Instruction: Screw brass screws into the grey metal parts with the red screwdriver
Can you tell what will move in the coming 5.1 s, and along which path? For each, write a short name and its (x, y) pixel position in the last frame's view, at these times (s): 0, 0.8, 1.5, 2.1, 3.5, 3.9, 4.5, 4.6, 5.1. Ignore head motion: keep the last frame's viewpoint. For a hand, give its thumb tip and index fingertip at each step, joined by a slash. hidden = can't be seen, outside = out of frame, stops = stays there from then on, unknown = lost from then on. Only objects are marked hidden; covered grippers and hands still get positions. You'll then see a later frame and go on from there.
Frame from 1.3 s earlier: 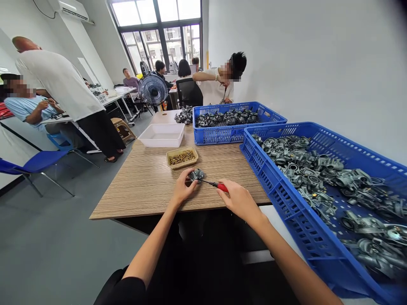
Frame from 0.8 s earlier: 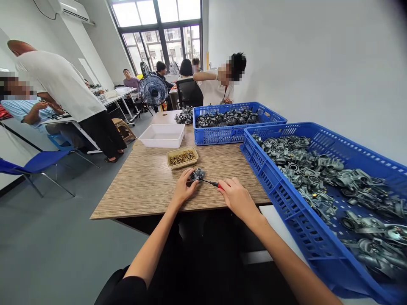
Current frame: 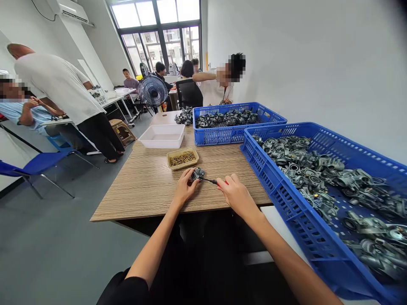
red-handled screwdriver: (217, 182) (219, 181) (222, 184) (227, 182) (229, 184) stops
grey metal part: (197, 175) (199, 175) (199, 175) (199, 175) (190, 179) stops
left hand: (198, 179)/(197, 168) (199, 180)/(198, 169) (199, 181)/(198, 168) (199, 181)/(198, 169) (179, 181)/(179, 174) (171, 159)/(176, 160) (171, 160)/(175, 160) (171, 161)/(174, 161) (172, 164)/(173, 164)
right hand: (219, 186)/(218, 186) (222, 185)/(219, 182) (219, 182)/(222, 187) (224, 177)/(227, 186) (232, 177)/(235, 186) stops

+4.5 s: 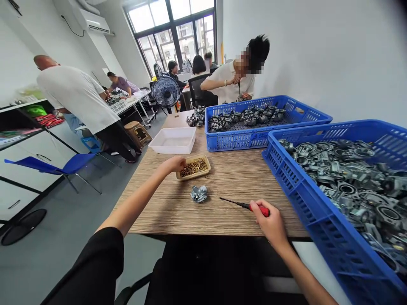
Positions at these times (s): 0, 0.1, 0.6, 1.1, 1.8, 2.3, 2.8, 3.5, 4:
left hand: (180, 169)/(184, 169) (180, 171)/(183, 171) (180, 174)/(182, 174) (196, 164)/(198, 165) (198, 164)/(199, 165) (195, 162)/(193, 165) (186, 167)/(187, 169) (197, 168)/(197, 171) (198, 169)/(198, 172)

